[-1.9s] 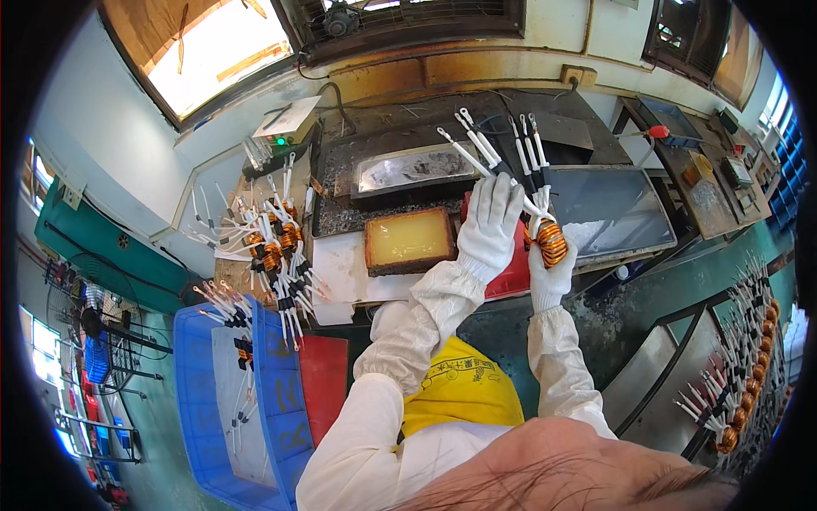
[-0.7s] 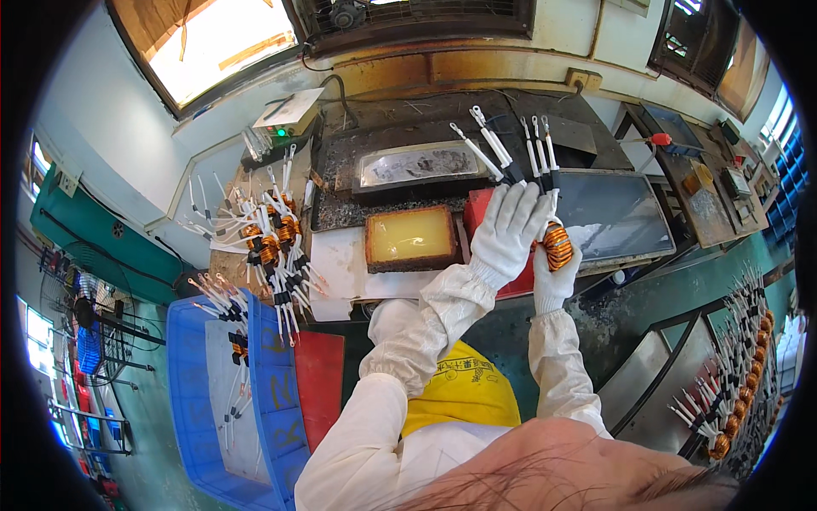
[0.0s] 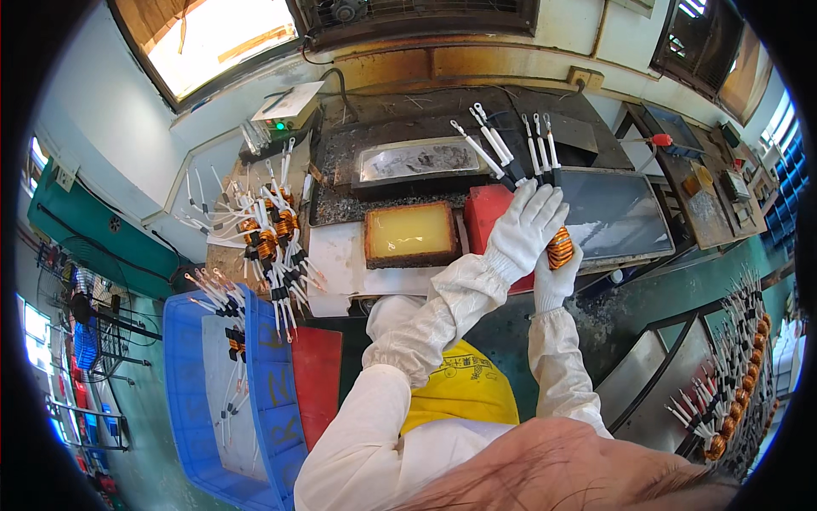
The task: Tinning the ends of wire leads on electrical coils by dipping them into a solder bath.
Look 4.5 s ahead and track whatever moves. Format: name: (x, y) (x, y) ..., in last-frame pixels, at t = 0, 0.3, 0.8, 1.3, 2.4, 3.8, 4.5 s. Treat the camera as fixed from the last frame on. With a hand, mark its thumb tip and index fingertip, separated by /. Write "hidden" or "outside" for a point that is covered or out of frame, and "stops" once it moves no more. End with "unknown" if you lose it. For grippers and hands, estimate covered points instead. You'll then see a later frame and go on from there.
copper toroidal coil with white leads: (559, 247) (557, 244) (558, 249) (555, 255) (534, 268) (559, 258) (559, 256)
left hand: (544, 229)/(560, 202) (528, 229)/(543, 197) (548, 231)/(565, 206) (519, 283)/(527, 255) (516, 282)/(516, 253) (518, 279)/(529, 254) (519, 278)/(528, 254)
right hand: (539, 247)/(567, 238) (537, 246)/(565, 239) (539, 249)/(566, 240) (537, 254)/(564, 245) (517, 267)/(546, 257) (539, 254)/(566, 248) (540, 254)/(566, 247)

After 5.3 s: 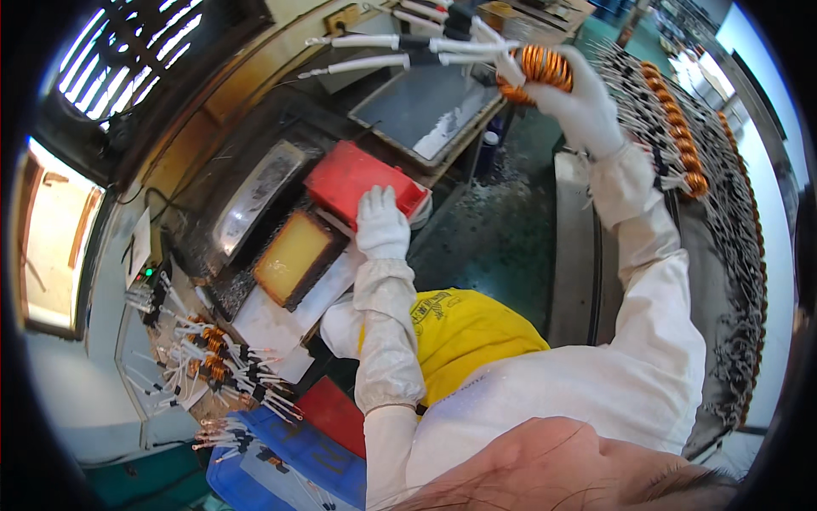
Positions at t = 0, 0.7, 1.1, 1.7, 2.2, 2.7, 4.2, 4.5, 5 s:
copper toroidal coil with white leads: (536, 72) (694, 111) (694, 190) (702, 212) (700, 204) (701, 209) hidden hidden hidden
right hand: (530, 86)/(539, 58) (691, 133)/(690, 94) (699, 207)/(701, 181) (705, 219)/(708, 200) (701, 200)/(705, 189) (695, 224)/(709, 219) (364, 340)/(361, 353) stops

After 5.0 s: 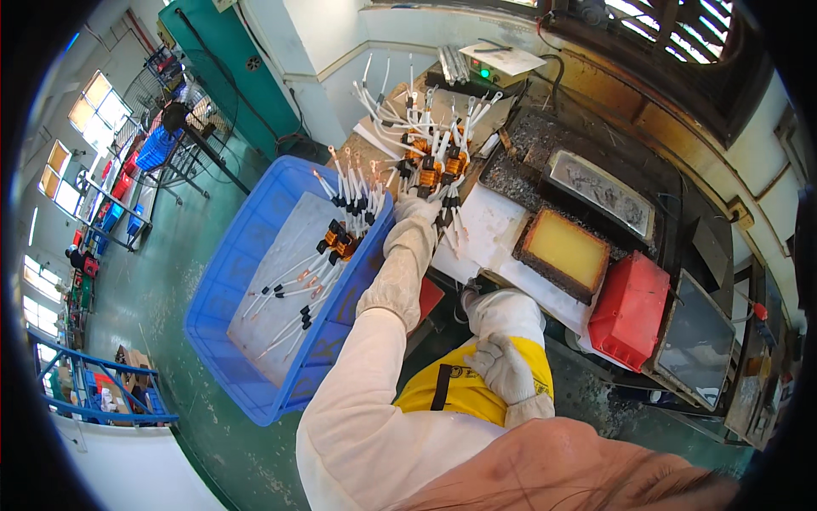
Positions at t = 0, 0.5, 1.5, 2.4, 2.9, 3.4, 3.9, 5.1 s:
copper toroidal coil with white leads: (429, 174) (432, 184) (454, 262) (545, 393) (539, 389) (530, 391) (566, 396) (546, 396)
left hand: (438, 204)/(408, 195) (432, 209)/(430, 210) (442, 287)/(437, 262) (509, 378)/(522, 364) (507, 374)/(512, 369) (505, 377)/(521, 366) (533, 378)/(552, 367) (476, 346)/(486, 339)
right hand: (506, 339)/(494, 340) (506, 339)/(490, 338) (531, 342)/(513, 335) (659, 452)/(688, 389) (634, 426)/(650, 422) (603, 439)/(603, 441) (553, 404)/(564, 375) (535, 404)/(553, 382)

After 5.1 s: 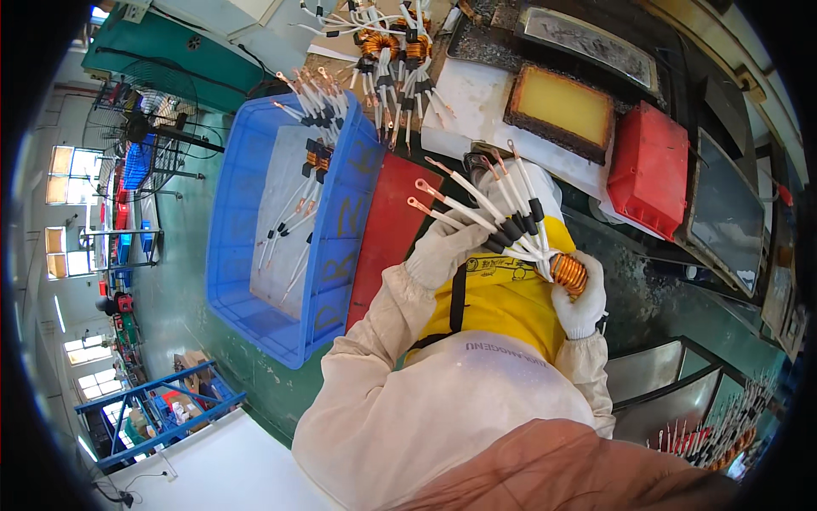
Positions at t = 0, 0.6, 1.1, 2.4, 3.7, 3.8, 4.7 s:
copper toroidal coil with white leads: (568, 273) (564, 276) (559, 275) (560, 280) (559, 277) (560, 277) (633, 249)
left hand: (479, 225)/(490, 215) (433, 206)/(454, 203) (404, 196)/(421, 184) (471, 191)/(490, 196) (453, 178)/(472, 184) (454, 180)/(472, 185) (506, 237)/(523, 224)
right hand: (562, 284)/(577, 257) (562, 286)/(574, 258) (560, 286)/(570, 257) (560, 288)/(569, 262) (559, 287)/(567, 260) (559, 287)/(568, 260) (627, 262)/(648, 230)

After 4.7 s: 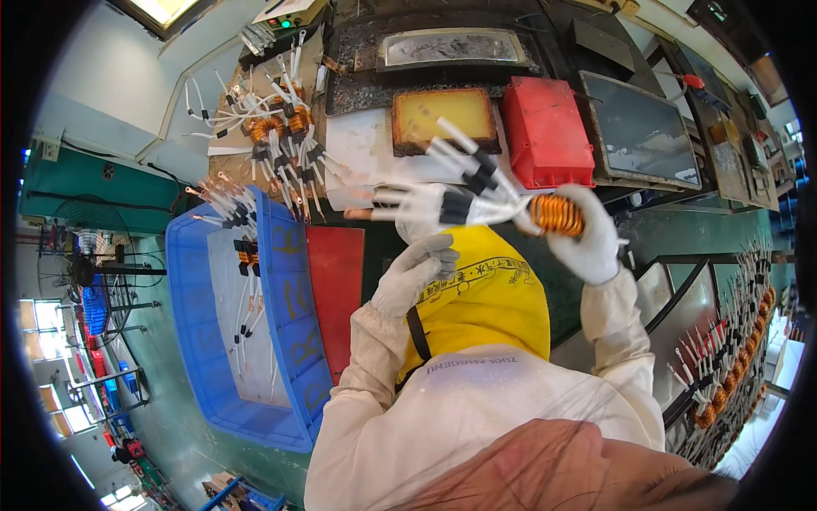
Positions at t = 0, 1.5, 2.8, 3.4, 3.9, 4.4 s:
copper toroidal coil with white leads: (555, 215) (578, 111) (561, 108) (554, 108) (565, 110) (577, 92)
left hand: (436, 260)/(447, 242) (571, 139)/(570, 143) (563, 132)/(570, 138) (547, 122)/(566, 131) (559, 125)/(574, 132) (569, 105)/(574, 117)
right hand: (555, 229)/(560, 192) (583, 114)/(572, 79) (567, 102)/(549, 82) (555, 102)/(539, 77) (567, 104)/(550, 77) (579, 89)/(567, 60)

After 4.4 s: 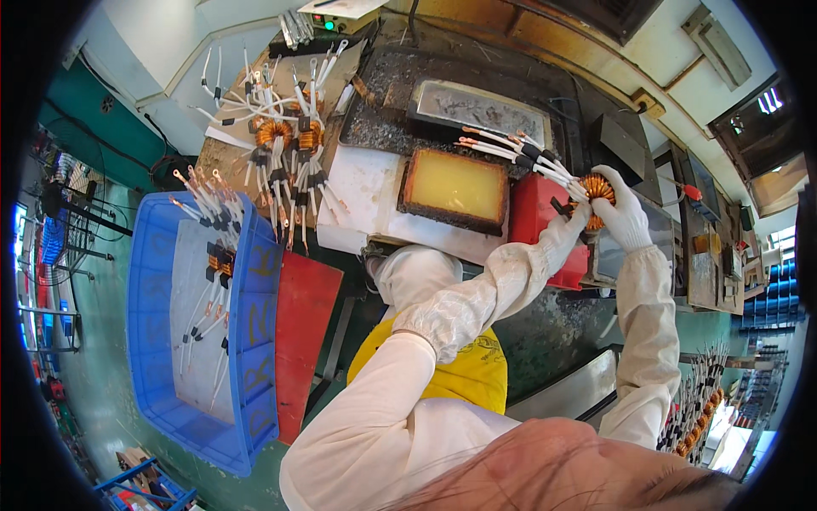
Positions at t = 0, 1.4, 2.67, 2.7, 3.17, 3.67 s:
copper toroidal coil with white leads: (595, 201) (593, 182) (587, 182) stops
left hand: (582, 209)/(580, 218) (572, 174)/(583, 182) stops
right hand: (601, 202)/(599, 170) (595, 181)/(595, 161) (587, 174)/(594, 154) stops

